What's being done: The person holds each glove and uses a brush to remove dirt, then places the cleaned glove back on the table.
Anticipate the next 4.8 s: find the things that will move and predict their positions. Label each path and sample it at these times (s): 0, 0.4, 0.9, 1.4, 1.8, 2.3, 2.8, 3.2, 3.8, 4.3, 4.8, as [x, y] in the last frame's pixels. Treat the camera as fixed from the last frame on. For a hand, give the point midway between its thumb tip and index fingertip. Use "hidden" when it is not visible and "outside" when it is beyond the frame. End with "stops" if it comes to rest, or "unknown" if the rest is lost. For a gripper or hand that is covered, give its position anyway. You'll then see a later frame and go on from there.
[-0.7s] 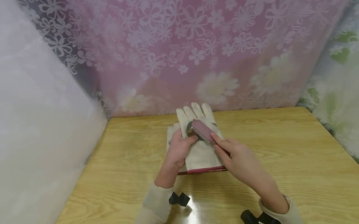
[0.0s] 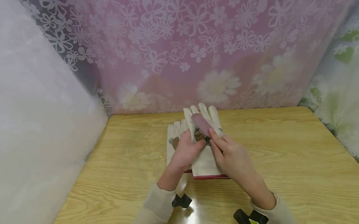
white work glove with red cuff: [206, 142] [191, 135] [200, 136] [189, 133] [196, 135] [189, 133] [204, 138] [189, 132] [194, 133] [202, 132] [204, 132]
pink scrub brush: [206, 129] [197, 134] [203, 130] [197, 135] [201, 130] [197, 137] [203, 129] [199, 136] [212, 130] [204, 130] [206, 128]
small brown lump of dirt: [199, 135] [196, 133] [192, 131] [181, 129] [189, 131] [182, 130] [195, 133] [186, 126] [190, 127] [196, 133] [198, 132]
left hand: [209, 132] [195, 127] [203, 126] [192, 126] [198, 126] [193, 125] [204, 130] [188, 125] [191, 125] [199, 126] [202, 127]
right hand: [214, 138] [206, 145] [210, 140] [206, 147] [208, 141] [206, 148] [210, 139] [208, 149] [219, 139] [211, 141] [211, 138]

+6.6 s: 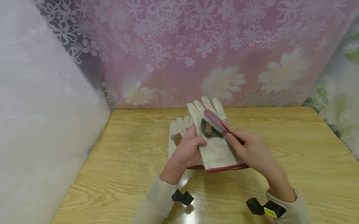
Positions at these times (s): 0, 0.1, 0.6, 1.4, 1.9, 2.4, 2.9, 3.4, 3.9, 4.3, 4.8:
white work glove with red cuff: [214, 135] [215, 135] [217, 137] [217, 136] [209, 132] [207, 125] [196, 122] [209, 124] [212, 126] [194, 120] [212, 130]
pink scrub brush: [219, 124] [219, 124] [217, 128] [214, 127] [220, 122] [211, 126] [203, 129] [210, 124] [214, 121] [204, 130] [215, 120]
small brown lump of dirt: [208, 129] [208, 129] [211, 136] [211, 137] [208, 127] [199, 121] [189, 116] [197, 120] [206, 124] [190, 118] [194, 117]
left hand: [210, 128] [211, 129] [212, 131] [214, 131] [209, 127] [206, 125] [196, 120] [207, 124] [211, 125] [196, 118] [210, 125]
right hand: [227, 130] [228, 130] [230, 134] [223, 133] [228, 128] [218, 135] [212, 138] [218, 132] [220, 129] [212, 138] [219, 129]

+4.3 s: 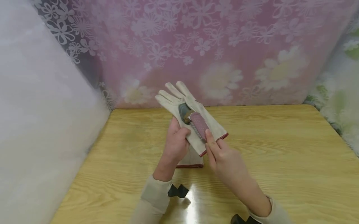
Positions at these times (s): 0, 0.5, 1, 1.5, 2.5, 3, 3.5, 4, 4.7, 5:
white work glove with red cuff: [192, 119] [211, 129] [209, 128] [208, 127] [209, 127] [206, 123] [205, 125] [205, 126] [202, 127] [203, 128]
pink scrub brush: [202, 129] [213, 118] [216, 116] [222, 115] [214, 121] [208, 126] [212, 125] [215, 122] [214, 127] [217, 126]
small brown lump of dirt: [188, 116] [192, 116] [197, 116] [201, 115] [204, 119] [203, 121] [202, 123] [198, 117] [197, 124] [202, 119]
left hand: [194, 117] [208, 123] unknown
right hand: [210, 137] [218, 128] [220, 127] [226, 121] [221, 132] [215, 135] [219, 134] [224, 128] [224, 131] [222, 136]

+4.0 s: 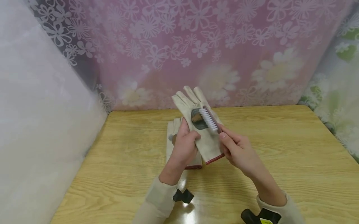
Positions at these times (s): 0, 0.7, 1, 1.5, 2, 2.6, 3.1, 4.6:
white work glove with red cuff: [203, 126] [201, 127] [201, 129] [209, 136] [209, 136] [210, 137] [207, 134] [204, 130]
small brown lump of dirt: [196, 118] [196, 125] [200, 120] [204, 122] [205, 123] [205, 122] [201, 120] hidden
left hand: [200, 120] [198, 121] [200, 123] [203, 128] [204, 128] [205, 129] [201, 127] [200, 125]
right hand: [222, 128] [223, 132] [220, 137] [218, 131] [218, 131] [221, 127] [224, 135] [221, 134]

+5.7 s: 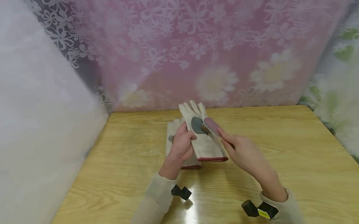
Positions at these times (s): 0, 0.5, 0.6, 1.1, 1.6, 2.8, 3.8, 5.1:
white work glove with red cuff: [203, 131] [207, 132] [210, 132] [223, 142] [224, 145] [208, 130] [211, 130] [212, 128]
pink scrub brush: [216, 129] [226, 129] [230, 127] [240, 131] [245, 134] [240, 120] [232, 120] [234, 129]
small brown lump of dirt: [205, 129] [215, 128] [218, 128] [234, 134] [234, 140] stops
left hand: [198, 126] [202, 126] [205, 128] [217, 134] [218, 136] [201, 122] [204, 123] [223, 127]
right hand: [222, 135] [233, 134] [235, 132] [245, 134] [250, 136] [247, 123] [236, 131] [222, 134]

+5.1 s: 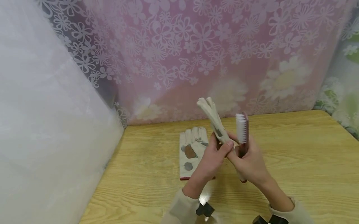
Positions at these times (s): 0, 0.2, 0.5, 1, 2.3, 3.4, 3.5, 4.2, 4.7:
white work glove with red cuff: [222, 135] [220, 139] [219, 142] [212, 143] [204, 144] [209, 148] stops
pink scrub brush: [243, 136] [239, 134] [238, 129] [215, 137] [210, 147] [221, 140] [219, 140] [213, 149] [217, 146]
left hand: [232, 134] [224, 134] [213, 132] [210, 133] [199, 134] [203, 138] stops
right hand: [231, 141] [230, 139] [243, 136] [224, 146] [219, 158] [228, 152] [227, 152] [221, 160] [226, 158]

